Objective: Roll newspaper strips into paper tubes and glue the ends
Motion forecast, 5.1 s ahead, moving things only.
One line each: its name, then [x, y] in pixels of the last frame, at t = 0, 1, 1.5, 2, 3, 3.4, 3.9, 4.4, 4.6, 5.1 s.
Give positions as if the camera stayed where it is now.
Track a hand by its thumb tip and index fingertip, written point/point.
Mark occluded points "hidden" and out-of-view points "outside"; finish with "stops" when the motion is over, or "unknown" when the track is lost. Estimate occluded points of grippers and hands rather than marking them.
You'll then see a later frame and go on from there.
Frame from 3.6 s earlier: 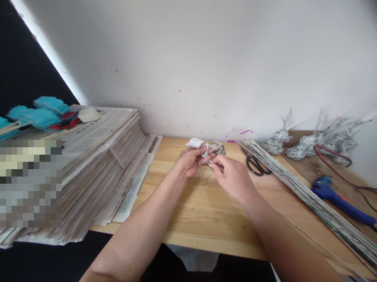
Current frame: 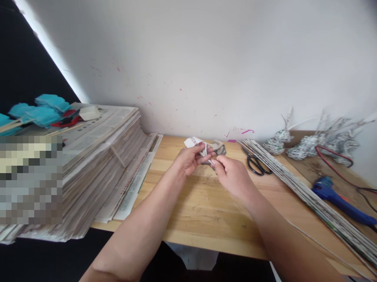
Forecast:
rolled newspaper tube: [211, 162] [210, 162] [208, 161] [206, 158] [210, 156] [202, 159] [204, 159] [204, 161] [201, 159] [200, 159]
left hand: [205, 146]/[207, 146] [204, 146]/[207, 147] [204, 145]/[207, 146] [200, 144]/[203, 145] [202, 142]/[204, 142] [197, 149]/[199, 149] [196, 147]/[197, 147] stops
right hand: [214, 162]/[213, 166] [213, 161]/[213, 170] [210, 163]/[212, 165] [208, 161]/[209, 162] [208, 159]/[208, 157] [204, 161]/[203, 166] [203, 160]/[204, 163] [204, 164]/[205, 163] stops

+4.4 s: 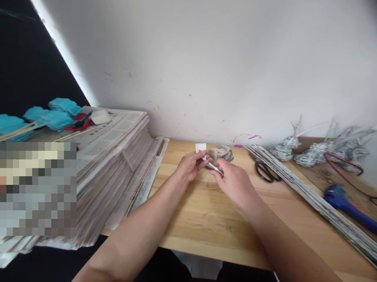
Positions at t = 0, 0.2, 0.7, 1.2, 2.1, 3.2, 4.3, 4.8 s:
rolled newspaper tube: [214, 167] [211, 165] [211, 165] [211, 164] [223, 183] [213, 164] [244, 218] [243, 220]
blue hot glue gun: [348, 208] [348, 208] [348, 208] [348, 208] [348, 208] [348, 208] [348, 208] [334, 189]
left hand: [205, 153]/[206, 153] [205, 152]/[206, 153] [205, 152]/[206, 152] [204, 151]/[205, 151] [206, 151]/[206, 152] [207, 152]/[208, 150] [211, 156]/[212, 154] [218, 163]/[221, 159]
right hand: [215, 170]/[215, 169] [215, 168]/[214, 172] [213, 169]/[214, 171] [213, 170]/[214, 172] [213, 165]/[210, 174] [214, 164]/[211, 174] [286, 182]/[279, 179] unknown

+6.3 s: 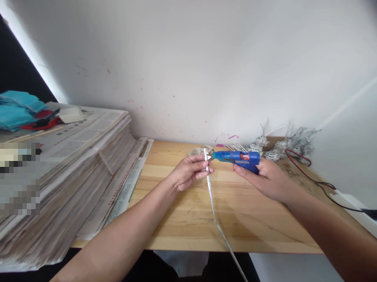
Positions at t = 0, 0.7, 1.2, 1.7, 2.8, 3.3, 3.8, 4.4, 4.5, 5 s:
rolled newspaper tube: [214, 215] [215, 215] [212, 216] [210, 219] [209, 221] [212, 220] [214, 220] [213, 207] [213, 207] [224, 206]
blue hot glue gun: [240, 160] [236, 165] [230, 178] [234, 182] [273, 166] [298, 178] [303, 186] stops
left hand: [208, 164]/[209, 159] [208, 164]/[209, 159] [207, 164]/[209, 158] [208, 165]/[210, 159] [207, 165]/[209, 160] [206, 165]/[207, 158] [208, 165]/[208, 159] [203, 157]/[202, 155] stops
right hand: [236, 169]/[226, 157] [237, 172]/[235, 171] [237, 180]/[228, 171] [237, 184]/[230, 173] [273, 170]/[268, 162] [296, 182]/[296, 173] [289, 181]/[287, 177] [199, 169]/[200, 174] [200, 169]/[200, 175] [205, 170]/[203, 180]

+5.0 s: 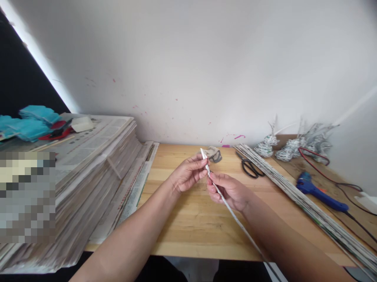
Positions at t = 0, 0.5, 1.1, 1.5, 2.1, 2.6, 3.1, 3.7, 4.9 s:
rolled newspaper tube: [232, 211] [231, 208] [229, 210] [230, 210] [231, 215] [227, 214] [228, 213] [227, 195] hidden
left hand: [207, 162]/[207, 160] [205, 159]/[204, 158] [206, 160]/[204, 161] [207, 160]/[211, 157] [208, 159]/[208, 158] [208, 159]/[209, 161] [208, 159]/[210, 159] [192, 148]/[192, 150] [205, 165]/[199, 172]
right hand: [210, 174]/[209, 184] [209, 164]/[211, 178] [209, 168]/[206, 183] [213, 165]/[210, 180] [209, 171]/[208, 179] [208, 170]/[205, 181] [210, 168]/[212, 184] [230, 199]/[233, 217] unknown

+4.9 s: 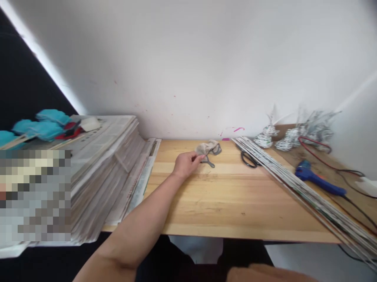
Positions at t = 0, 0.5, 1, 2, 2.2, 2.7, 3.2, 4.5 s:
flat newspaper strip: hidden hidden hidden hidden hidden [140, 178] [163, 167] [176, 169]
left hand: [203, 156]/[198, 163] [202, 157]/[197, 163] [198, 155]/[197, 158] [108, 221]/[110, 202] [115, 219]/[117, 201] [107, 216]/[116, 200] [173, 200]/[180, 189] [186, 186]/[178, 173]

